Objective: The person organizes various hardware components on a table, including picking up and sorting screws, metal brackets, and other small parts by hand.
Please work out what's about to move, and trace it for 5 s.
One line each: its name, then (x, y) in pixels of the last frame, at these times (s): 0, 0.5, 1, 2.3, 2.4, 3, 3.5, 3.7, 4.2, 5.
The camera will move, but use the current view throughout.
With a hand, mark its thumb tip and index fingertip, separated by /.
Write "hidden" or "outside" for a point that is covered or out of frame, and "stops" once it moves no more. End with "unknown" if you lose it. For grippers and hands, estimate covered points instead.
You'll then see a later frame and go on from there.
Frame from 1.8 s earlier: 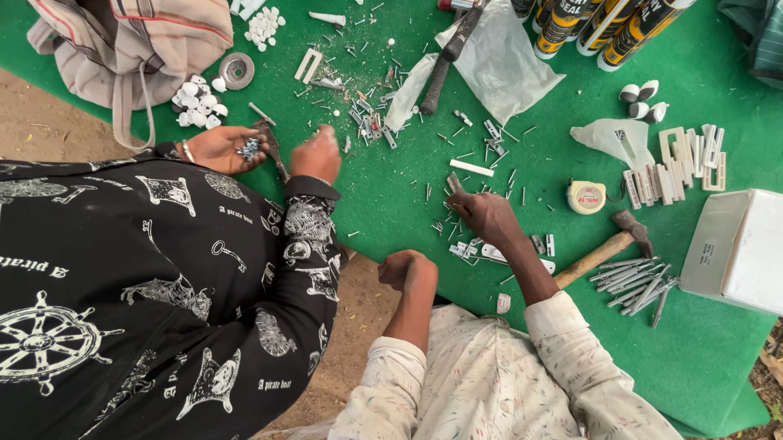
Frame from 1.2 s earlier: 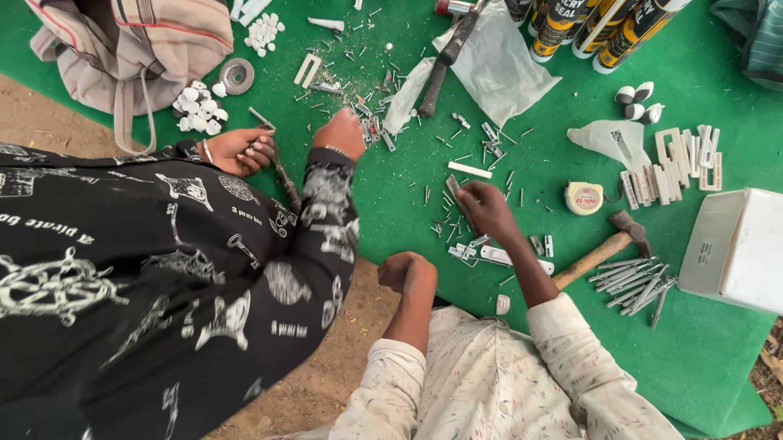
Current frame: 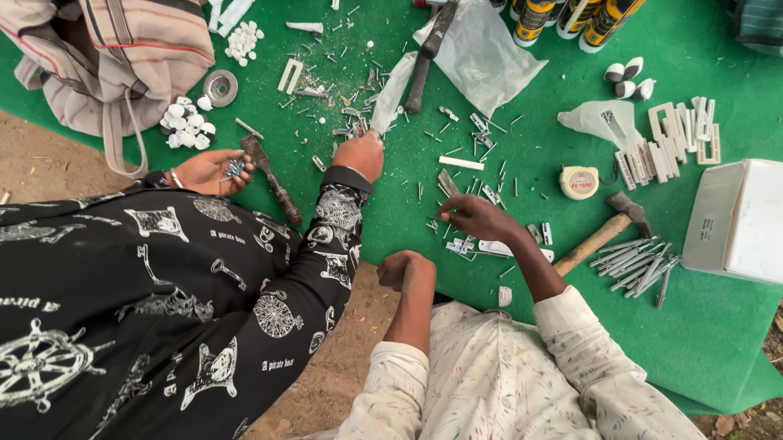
handful of small screws: hidden hidden hidden (492, 217) (497, 224) (499, 189) (491, 204) (490, 203) (489, 201) (488, 197)
right hand: (444, 214)/(443, 216) (436, 223)/(431, 220) (437, 225)/(429, 222) (462, 200)/(475, 193) (464, 203)/(484, 199) (476, 177)/(474, 180) (484, 179)/(476, 192) (467, 179)/(463, 195) (467, 188)/(469, 208) (482, 150)/(478, 183)

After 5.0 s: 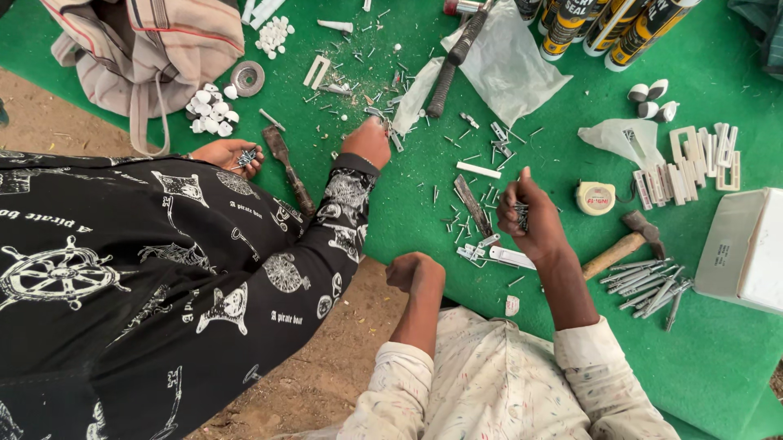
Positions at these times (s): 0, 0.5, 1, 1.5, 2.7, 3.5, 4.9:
right hand: (526, 171)/(514, 202) (496, 216)/(492, 222) (497, 244)/(484, 238) (492, 247)/(486, 242) (501, 229)/(494, 241) (565, 213)/(561, 208) (515, 190)/(529, 170)

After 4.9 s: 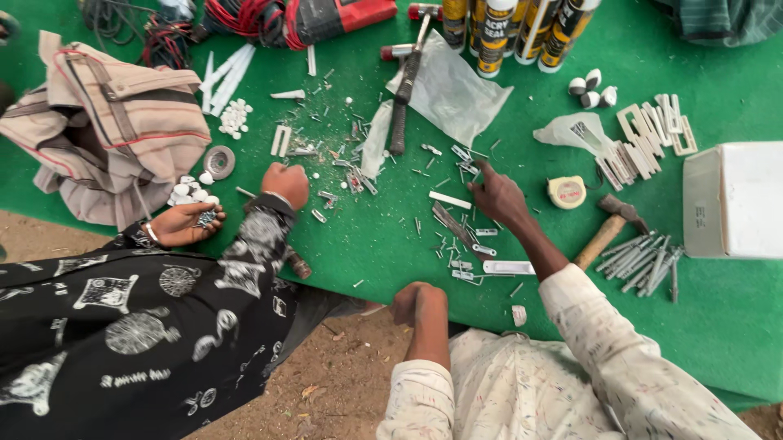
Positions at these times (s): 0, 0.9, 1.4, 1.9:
left hand: (398, 313)/(404, 312) (284, 195)/(281, 200) (281, 195)/(278, 199) (254, 223)/(246, 225)
right hand: (471, 186)/(476, 163) (479, 186)/(487, 184) (479, 181)/(479, 181) (477, 163)/(482, 162)

